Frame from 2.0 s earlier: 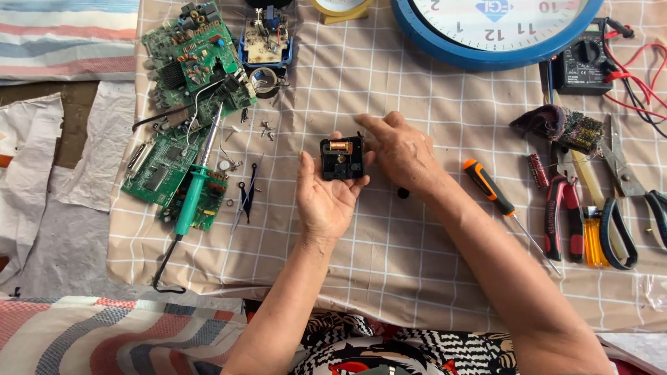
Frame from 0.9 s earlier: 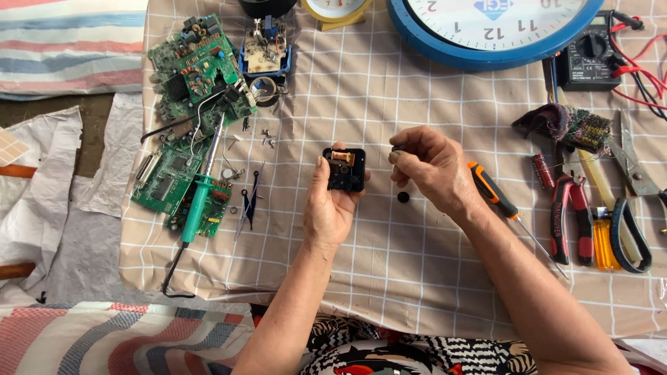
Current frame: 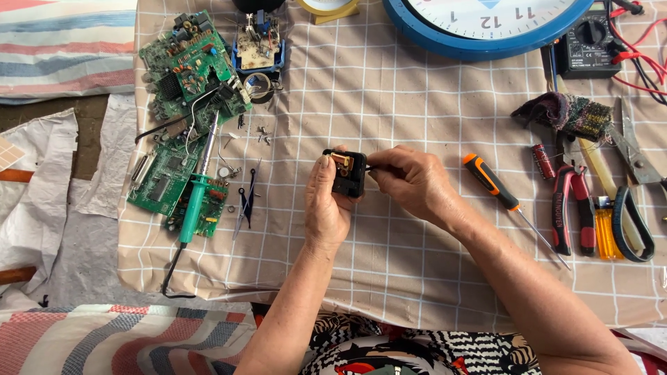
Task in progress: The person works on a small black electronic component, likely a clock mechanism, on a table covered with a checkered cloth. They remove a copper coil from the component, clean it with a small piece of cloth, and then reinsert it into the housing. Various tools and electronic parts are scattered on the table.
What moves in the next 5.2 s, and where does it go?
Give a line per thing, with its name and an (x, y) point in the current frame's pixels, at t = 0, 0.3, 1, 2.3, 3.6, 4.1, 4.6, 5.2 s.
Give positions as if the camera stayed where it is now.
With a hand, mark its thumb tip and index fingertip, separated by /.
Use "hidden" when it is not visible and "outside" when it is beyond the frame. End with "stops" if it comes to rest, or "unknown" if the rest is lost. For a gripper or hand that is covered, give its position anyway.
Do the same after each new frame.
black clock mechanism with copper coil: (345, 173) (354, 176) (364, 179) stops
left hand: (327, 156)/(342, 149) (337, 160)/(352, 154) (348, 164)/(359, 158) (345, 160)/(359, 153) (341, 162)/(355, 156) (345, 164)/(358, 160) stops
right hand: (376, 170)/(365, 158) (370, 182)/(363, 170) (377, 184)/(369, 170) (382, 171)/(367, 157) (376, 179)/(368, 167) (380, 181)/(373, 169) (378, 180)/(369, 173) (381, 166)/(357, 163)

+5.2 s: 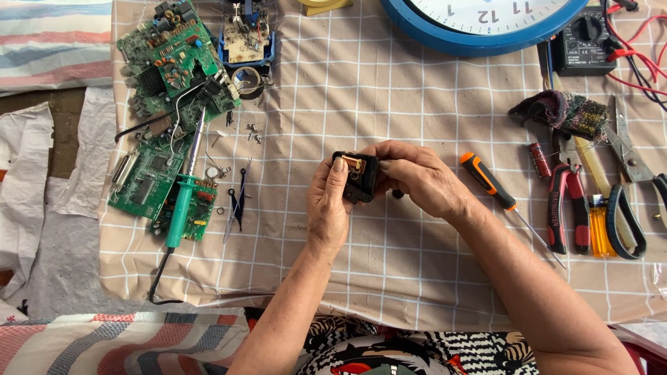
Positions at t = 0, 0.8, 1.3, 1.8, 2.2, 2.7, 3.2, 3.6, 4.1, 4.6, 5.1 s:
black clock mechanism with copper coil: (356, 176) (360, 172) (360, 169) (357, 166) (358, 164) (359, 164) (361, 163) (359, 163) (357, 162) (365, 164) (365, 167)
left hand: (339, 160)/(352, 162) (346, 160)/(353, 158) (338, 160)/(350, 148) (334, 157)/(345, 142) (334, 154)/(349, 145) (336, 156)/(348, 146) (348, 166)/(350, 147) (347, 163)/(350, 148) (346, 159)/(350, 148) (353, 164)/(353, 146) (351, 164)/(354, 150)
right hand: (377, 166)/(352, 163) (378, 167)/(369, 151) (377, 162)/(371, 142) (374, 199)/(373, 170) (373, 187)/(368, 166) (366, 188)/(362, 165) (373, 186)/(367, 164) (373, 187)/(369, 161) (405, 147)/(404, 140) (381, 156)/(380, 141) (382, 159)/(382, 143)

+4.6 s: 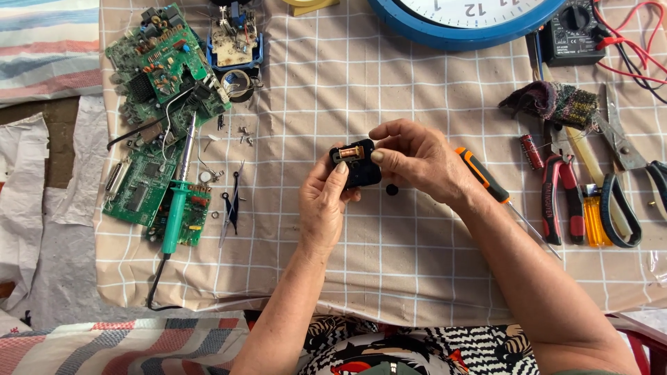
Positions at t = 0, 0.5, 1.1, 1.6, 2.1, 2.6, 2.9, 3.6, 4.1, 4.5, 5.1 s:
black clock mechanism with copper coil: (355, 164) (355, 166) (355, 167) (357, 166) (355, 167) (356, 166) (356, 166) (357, 168) (360, 167) (361, 166) (370, 108)
left hand: (343, 164)/(343, 146) (341, 164)/(344, 150) (337, 164)/(330, 140) (341, 171)/(330, 143) (351, 178)/(332, 140) (347, 175)/(330, 140) (347, 172)/(332, 140) (358, 177)/(335, 141) (362, 180)/(339, 144) (360, 183)/(339, 145) (368, 115)/(358, 82)
right hand: (370, 155)/(370, 139) (372, 158)/(372, 142) (368, 158)/(361, 143) (357, 188)/(354, 144) (353, 191)/(350, 144) (366, 174)/(355, 144) (364, 178)/(357, 145) (364, 180)/(359, 148) (367, 184)/(360, 148) (365, 180)/(361, 143) (371, 121)/(377, 86)

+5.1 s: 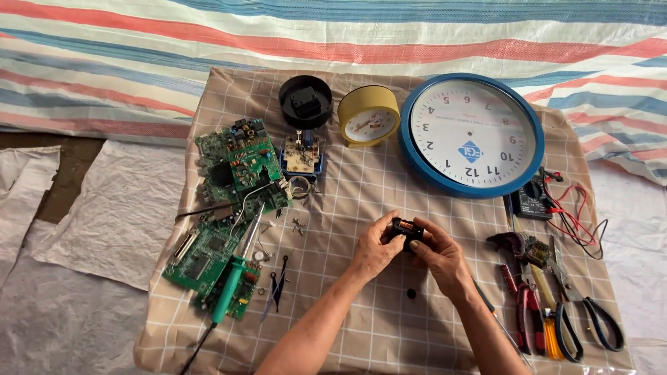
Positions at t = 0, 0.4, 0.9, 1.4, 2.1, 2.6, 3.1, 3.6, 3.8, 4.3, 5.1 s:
black clock mechanism with copper coil: (406, 232) (402, 226) (404, 224) (408, 225) (406, 221) (405, 221) (408, 219) (406, 220) stops
left hand: (404, 237)/(397, 210) (401, 235)/(391, 208) (405, 233)/(394, 205) (397, 218)/(396, 203) (392, 214)/(393, 199) (391, 214)/(393, 200) (392, 217)/(392, 201) (402, 229)/(394, 199) stops
right hand: (408, 243)/(413, 219) (405, 235)/(410, 214) (412, 233)/(417, 211) (424, 227)/(421, 210) (421, 229)/(421, 208) (410, 240)/(413, 222) (406, 231)/(412, 218) (408, 236)/(413, 224) (408, 235)/(412, 224) (405, 237)/(410, 225) (401, 238)/(408, 222)

